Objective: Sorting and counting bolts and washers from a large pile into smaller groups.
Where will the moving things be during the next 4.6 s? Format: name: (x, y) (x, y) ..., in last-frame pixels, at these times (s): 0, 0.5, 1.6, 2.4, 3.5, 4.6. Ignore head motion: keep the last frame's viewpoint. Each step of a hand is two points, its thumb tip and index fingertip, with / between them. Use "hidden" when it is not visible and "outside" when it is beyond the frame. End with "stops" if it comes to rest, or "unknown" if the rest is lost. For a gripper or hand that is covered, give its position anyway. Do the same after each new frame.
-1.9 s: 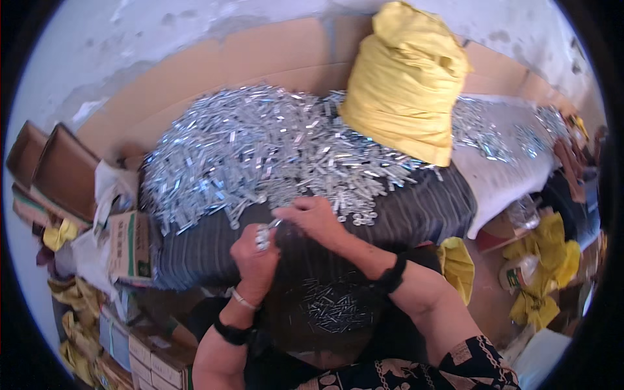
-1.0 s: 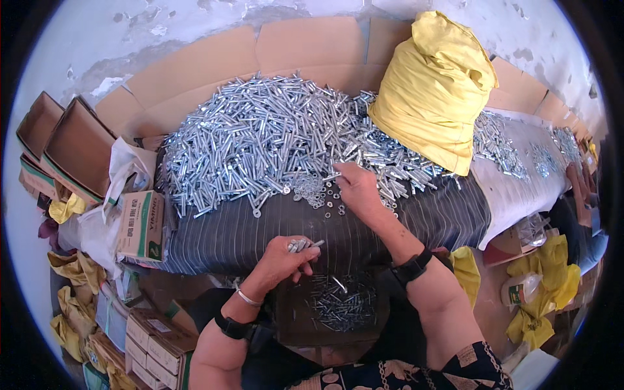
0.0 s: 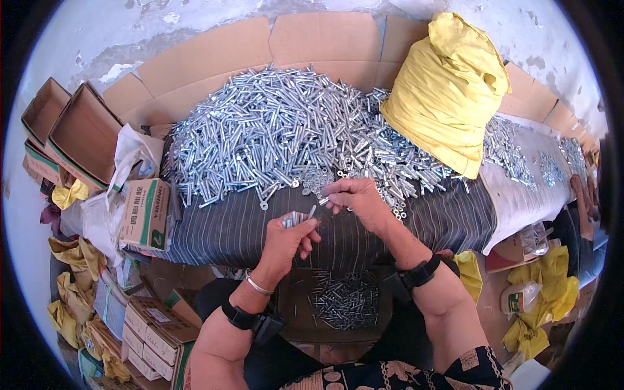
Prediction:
bunch of silver bolts: (293, 220) (292, 222) (290, 222) (272, 216) (272, 216) (279, 216)
silver expansion bolt: (312, 212) (310, 215) (308, 215) (294, 211) (296, 212) (302, 214)
silver metal sleeve: (324, 201) (315, 202) (315, 202) (293, 218) (294, 220) (300, 222)
left hand: (314, 221)/(315, 226) (315, 227)/(311, 234) (312, 225)/(311, 228) (291, 214)/(297, 217) (292, 213)/(297, 216) (301, 216)/(304, 220)
right hand: (331, 197)/(324, 193) (321, 198)/(318, 194) (317, 185)/(318, 197) (314, 205)/(302, 191) (314, 205)/(313, 202) (317, 205)/(319, 204)

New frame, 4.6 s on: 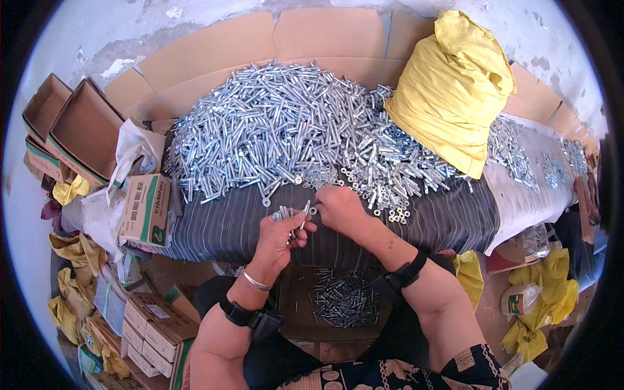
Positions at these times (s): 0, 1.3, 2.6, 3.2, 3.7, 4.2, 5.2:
bunch of silver bolts: (282, 214) (291, 214) (291, 213) (290, 212) (302, 220) (282, 215) (305, 219)
left hand: (304, 213)/(307, 217) (311, 214)/(314, 220) (311, 216)/(315, 221) (309, 215)/(313, 218) (308, 211)/(305, 215) (300, 212)/(304, 212) (324, 223)/(330, 223)
right hand: (321, 203)/(323, 202) (351, 191)/(352, 189) (322, 201)/(319, 201) (320, 201)/(319, 201) (315, 197)/(323, 205) (312, 201)/(301, 195) (367, 178)/(368, 172)

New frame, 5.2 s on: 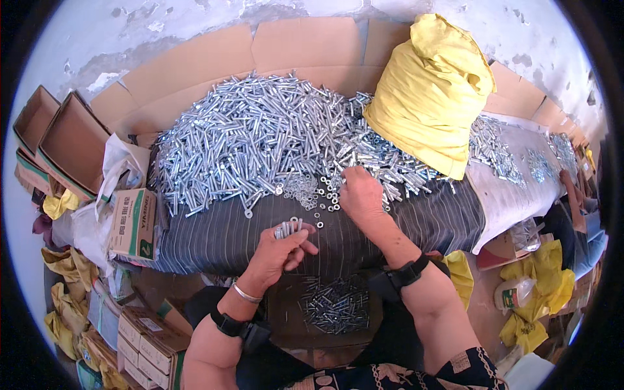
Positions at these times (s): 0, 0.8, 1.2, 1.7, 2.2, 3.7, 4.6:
bunch of silver bolts: (287, 229) (279, 226) (282, 228) (255, 220) (261, 223) (275, 224) (275, 224)
silver expansion bolt: (299, 224) (294, 220) (298, 224) (276, 214) (283, 220) (299, 224) (299, 226)
silver metal sleeve: hidden (304, 207) (299, 221) (276, 222) (282, 228) (295, 231) (295, 234)
left hand: (306, 232)/(312, 231) (298, 228)/(300, 231) (299, 231)/(300, 236) (276, 220)/(281, 221) (281, 221)/(288, 226) (294, 227)/(298, 232) (295, 226)/(299, 231)
right hand: (347, 185)/(348, 180) (311, 205)/(305, 200) (299, 214)/(295, 214) (302, 212)/(299, 207) (304, 213)/(304, 208) (312, 215)/(314, 213) (305, 213)/(304, 213)

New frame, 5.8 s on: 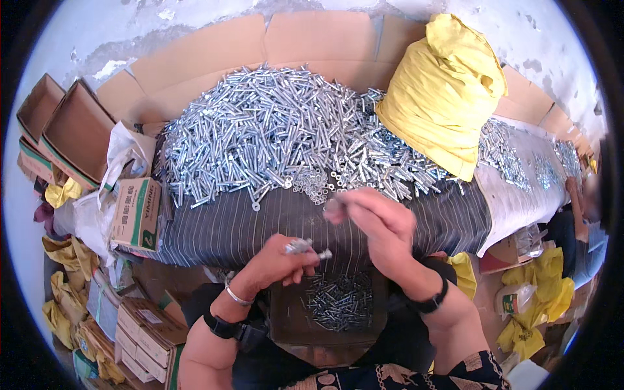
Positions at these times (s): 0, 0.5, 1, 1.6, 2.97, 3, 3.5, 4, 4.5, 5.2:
bunch of silver bolts: (297, 247) (313, 255) (306, 254) (308, 256) (322, 247) (320, 248) (305, 236) (297, 230) (290, 223) (282, 219)
left hand: (314, 250)/(312, 257) (322, 271)/(320, 271) (315, 268)/(314, 270) (316, 269)/(314, 270) (324, 263)/(320, 266) (322, 262)/(318, 266) (318, 249)/(316, 255) (317, 236)/(318, 246) (309, 222)/(316, 227) (299, 221)/(305, 230)
right hand: (354, 210)/(339, 199) (412, 384)/outside outside outside unknown

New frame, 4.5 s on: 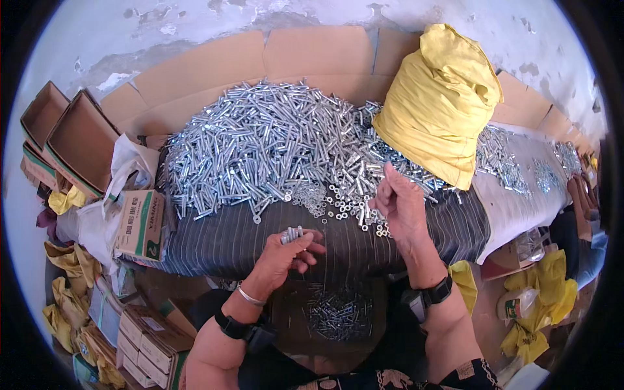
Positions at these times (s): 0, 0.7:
right hand: (390, 168)/(387, 190) (324, 226)/(325, 219)

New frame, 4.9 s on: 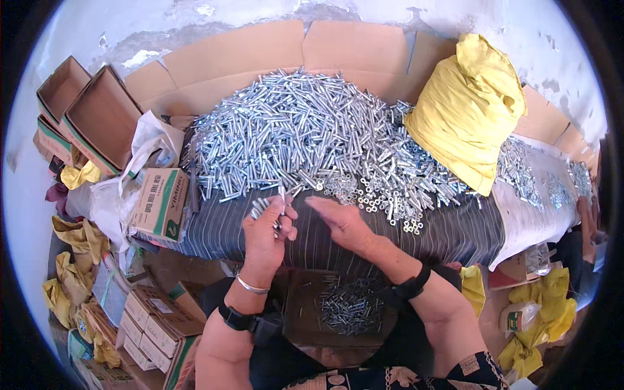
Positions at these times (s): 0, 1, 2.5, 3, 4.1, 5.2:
bunch of silver bolts: (261, 207) (283, 211) (314, 219) (312, 220) (314, 218) (322, 225)
silver expansion bolt: (283, 196) (305, 204) (337, 219) (329, 228) (338, 217) (332, 212)
left hand: (280, 200)/(290, 201) (302, 206)/(309, 212) (335, 222)/(338, 228) (331, 222)/(334, 227) (333, 220)/(336, 227) (328, 218)/(324, 220)
right hand: (323, 215)/(310, 201) (342, 215)/(341, 209) (350, 208)/(351, 209) (342, 227)/(341, 214) (346, 209)/(345, 212) (345, 200)/(349, 209)

